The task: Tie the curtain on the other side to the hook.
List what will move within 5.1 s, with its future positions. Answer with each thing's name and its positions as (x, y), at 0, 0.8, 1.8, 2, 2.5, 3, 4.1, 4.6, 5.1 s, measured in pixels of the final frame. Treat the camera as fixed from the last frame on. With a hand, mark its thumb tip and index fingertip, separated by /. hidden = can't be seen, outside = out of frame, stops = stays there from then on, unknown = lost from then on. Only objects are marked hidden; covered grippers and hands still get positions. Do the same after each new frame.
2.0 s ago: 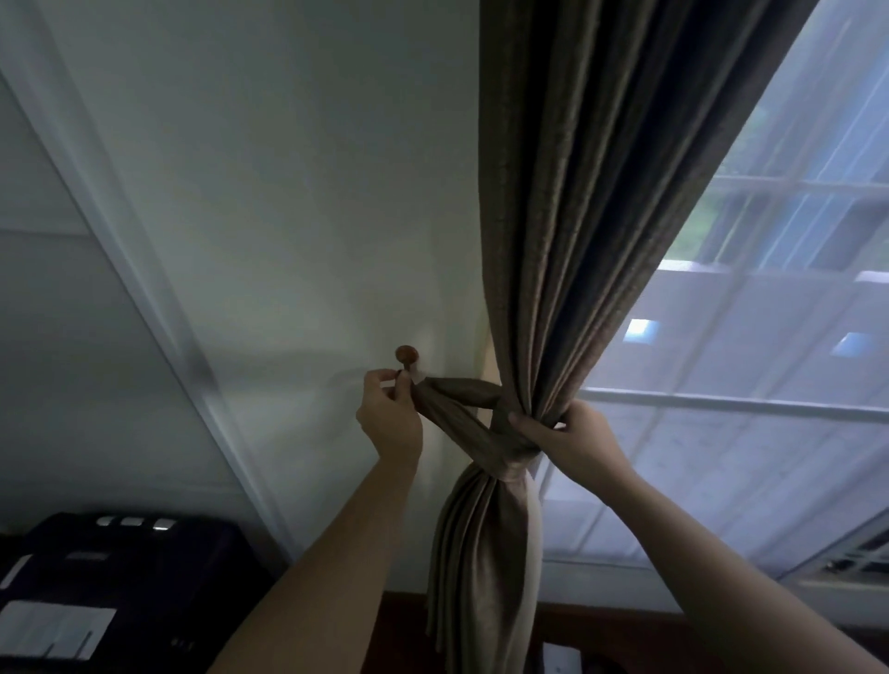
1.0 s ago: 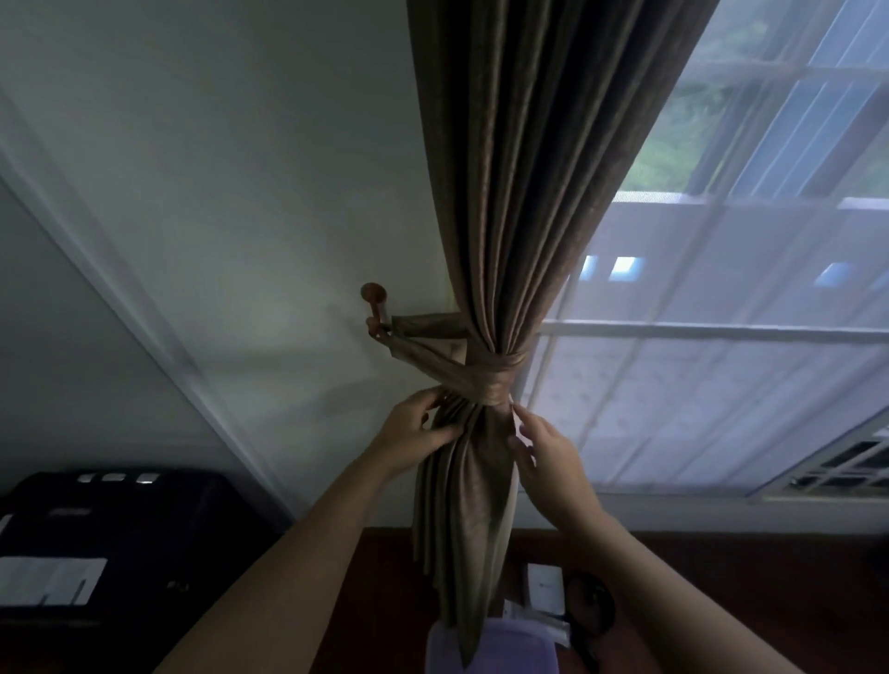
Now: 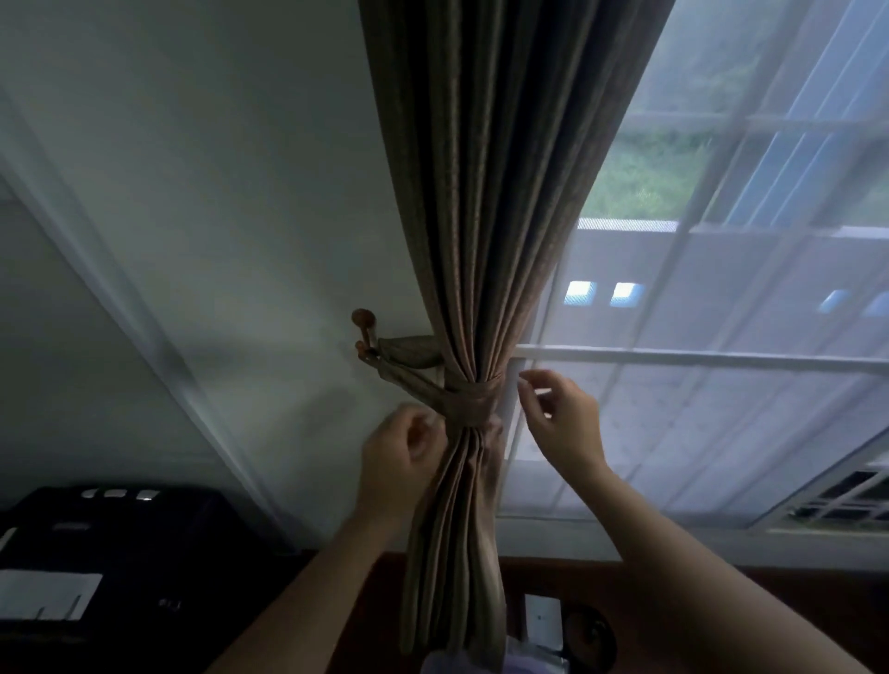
brown curtain: (479, 299) (483, 279) (458, 323) (440, 329) (464, 322) (462, 318) (473, 317) (472, 318) (462, 320)
left hand: (442, 413)/(433, 407) (419, 382)/(417, 374) (444, 469)/(426, 451) (427, 476)/(404, 465) (469, 461)/(439, 445) (448, 450)/(434, 442) (446, 451)/(434, 460) (444, 442)/(435, 457) (443, 481)/(433, 500)
right hand: (520, 380)/(519, 371) (539, 370)/(544, 355) (458, 445)/(466, 443) (446, 454)/(454, 455) (486, 435)/(481, 438) (476, 429)/(476, 418) (468, 443)/(476, 435) (481, 429)/(487, 439) (486, 460)/(501, 472)

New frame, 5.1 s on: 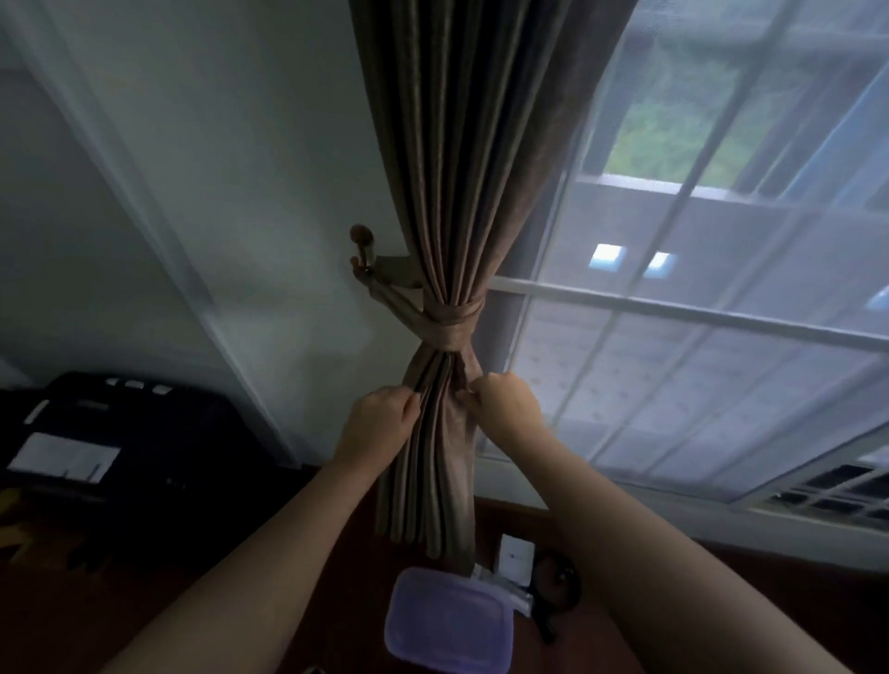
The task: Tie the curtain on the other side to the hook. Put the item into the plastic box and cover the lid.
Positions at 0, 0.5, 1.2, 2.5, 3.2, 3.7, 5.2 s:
brown curtain: (458, 243) (387, 392) stops
purple plastic box: (449, 627) (449, 627) (449, 627) outside outside stops
purple plastic lid: (449, 620) (449, 620) (449, 620) outside outside outside (648, 667)
left hand: (418, 397)/(408, 415) (424, 490)/(410, 464) (422, 656)/(410, 639) (439, 660)/(427, 670) (490, 646)/(469, 627) (489, 640)/(476, 638) (534, 658)/(528, 622)
right hand: (466, 387)/(479, 400) (486, 506)/(500, 482) outside/(537, 655) outside/(564, 660) outside outside outside

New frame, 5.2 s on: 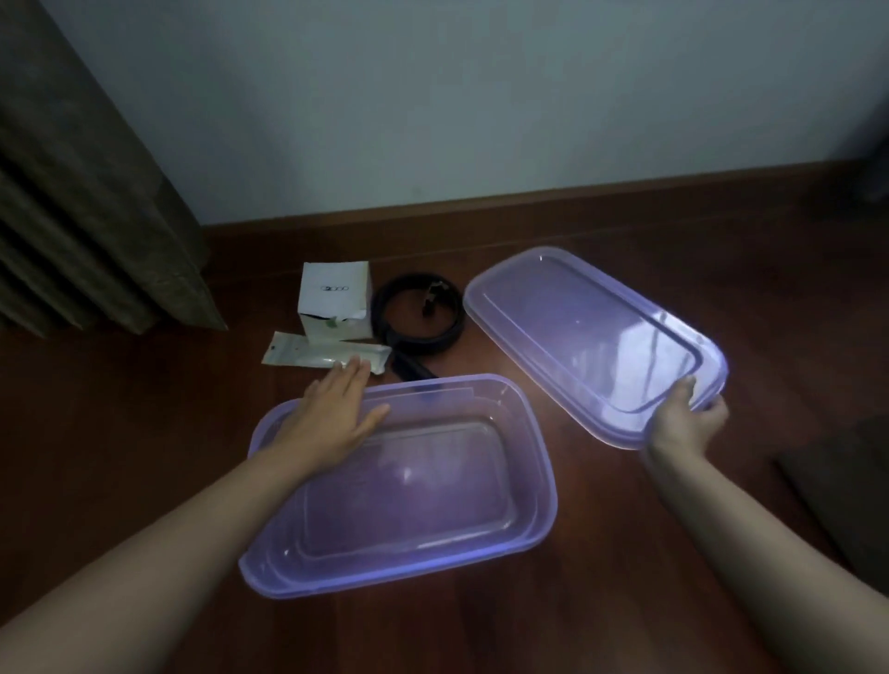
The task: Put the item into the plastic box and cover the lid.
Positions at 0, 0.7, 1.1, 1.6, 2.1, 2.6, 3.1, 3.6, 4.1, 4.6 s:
purple plastic box: (403, 484) (403, 484) (403, 484) (405, 481) (402, 481) (403, 479) (407, 477) (404, 476) (406, 481) (429, 474)
purple plastic lid: (594, 345) (562, 369) (567, 361) stops
small white cardboard box: (335, 297) (335, 297) (335, 297) (335, 297) (336, 295) (342, 275) (348, 451) (331, 458) (345, 453) (345, 453)
left hand: (386, 404)/(364, 356) (393, 415)/(372, 366) (394, 415)/(371, 366) (392, 389)/(370, 359) (338, 333)/(343, 290) (337, 320)/(333, 277) (336, 488)/(346, 478) (324, 504)/(334, 483) (414, 315)/(415, 311) (423, 298)/(425, 287)
right hand: (692, 378)/(706, 388) (617, 413)/(653, 443) (524, 376)/(541, 361) (514, 394)/(511, 389) stops

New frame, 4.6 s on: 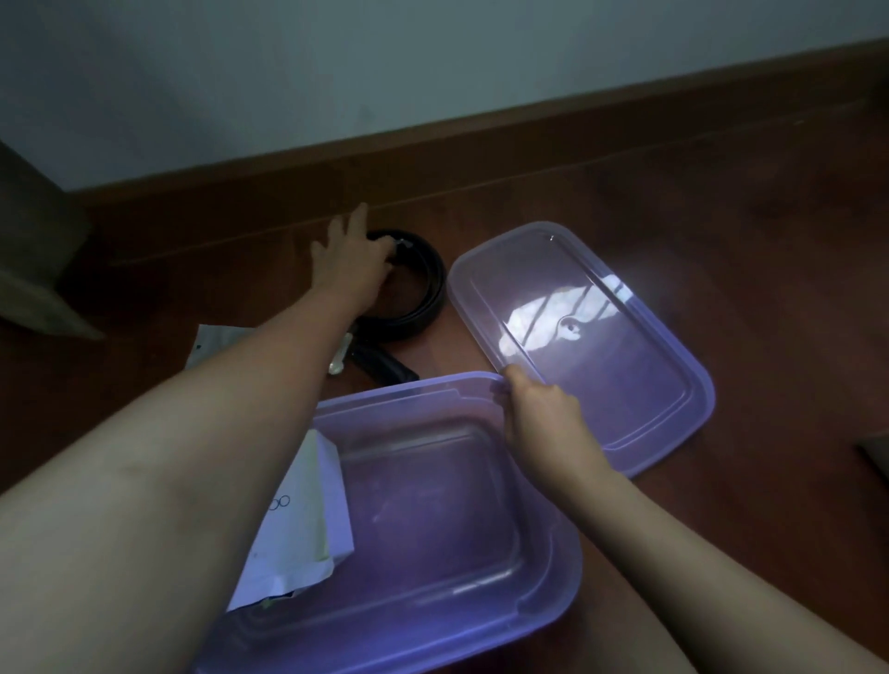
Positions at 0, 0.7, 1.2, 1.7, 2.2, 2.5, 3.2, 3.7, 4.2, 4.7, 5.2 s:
purple plastic box: (396, 528) (386, 526) (360, 548) (367, 542) (364, 541) (362, 540) (371, 544) (362, 543) (360, 543) (355, 545) (353, 551)
coiled black belt: (393, 283) (405, 273) (385, 406) (445, 490) (443, 495) (448, 492) (445, 503) stops
small black cylinder: (382, 364) (382, 364) (382, 364) (382, 364) (382, 364) (382, 364) (402, 362) (414, 457) (455, 480) (447, 486) (447, 486)
long white plastic packet: (222, 343) (222, 343) (222, 343) (222, 343) (222, 343) (222, 343) (222, 343) (222, 343) (222, 343) (272, 354) (284, 350)
left hand: (388, 265)/(391, 250) (365, 249)/(340, 238) (348, 371)/(323, 349) (397, 432)/(387, 419) (391, 437)/(386, 427) (410, 443)/(385, 429) (372, 356)/(389, 339) (402, 480)/(400, 451) (453, 484)/(433, 461) (272, 365)/(293, 324) (293, 358)/(288, 331)
right hand: (514, 398)/(502, 389) (515, 397)/(502, 386) (494, 392)/(502, 390) (507, 382)/(499, 390) (466, 456)/(498, 398) (480, 440)/(499, 394) (477, 442)/(498, 397) (469, 440)/(496, 395) (467, 438)/(496, 396) (468, 436)/(497, 398) (460, 400)/(504, 335)

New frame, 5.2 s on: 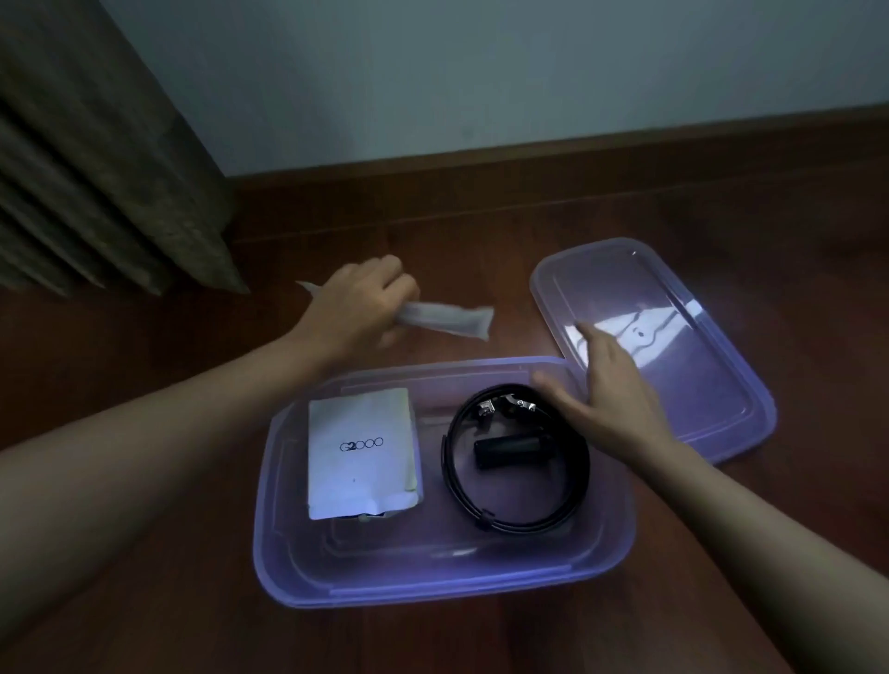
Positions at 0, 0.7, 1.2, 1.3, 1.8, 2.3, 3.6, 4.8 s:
purple plastic lid: (650, 345) (650, 345) (650, 345) (650, 345) (650, 345) (650, 345) (650, 345) (606, 271)
long white plastic packet: (403, 313) (459, 442) (454, 467) (456, 463) (452, 469) stops
left hand: (395, 326)/(397, 302) (389, 399)/(409, 339) (417, 490)/(404, 398) (416, 489)/(404, 397) (417, 490)/(404, 398) (417, 487)/(402, 396) (322, 405)/(281, 366) (313, 396)/(284, 367)
right hand: (534, 379)/(575, 330) (480, 481)/(477, 390) (454, 490)/(457, 410) (450, 487)/(451, 407) (448, 514)/(457, 423) (463, 560)/(452, 399) (650, 418)/(733, 373) (741, 313)/(730, 315)

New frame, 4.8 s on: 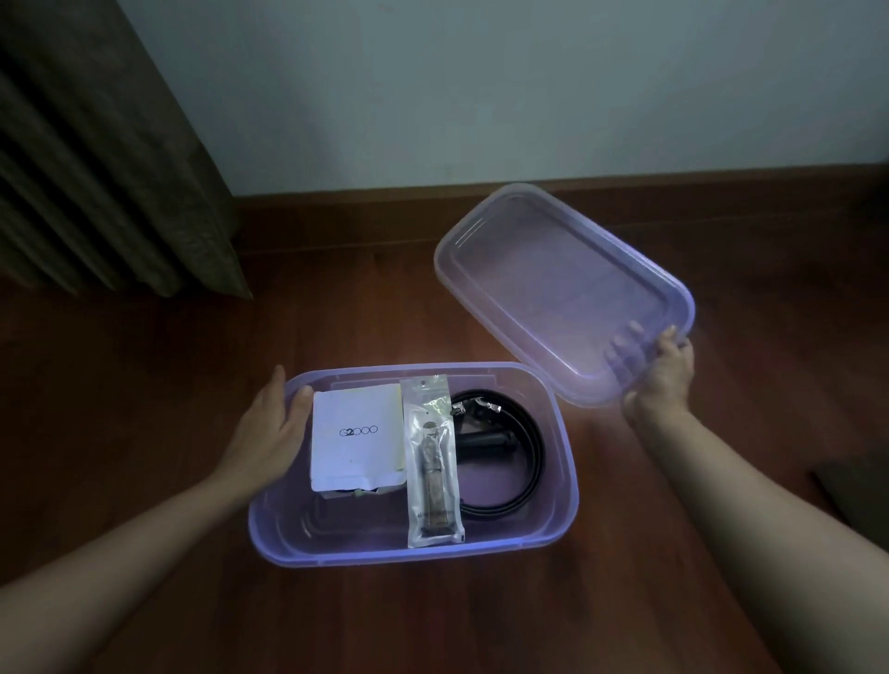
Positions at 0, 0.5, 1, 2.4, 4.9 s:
purple plastic box: (414, 463) (412, 466) (409, 470) (415, 471) outside
purple plastic lid: (563, 292) (454, 314) (419, 425) (416, 458) outside
right hand: (667, 328)/(658, 329) (601, 308)/(576, 322) (565, 371)/(551, 394) (532, 362)/(554, 362) outside

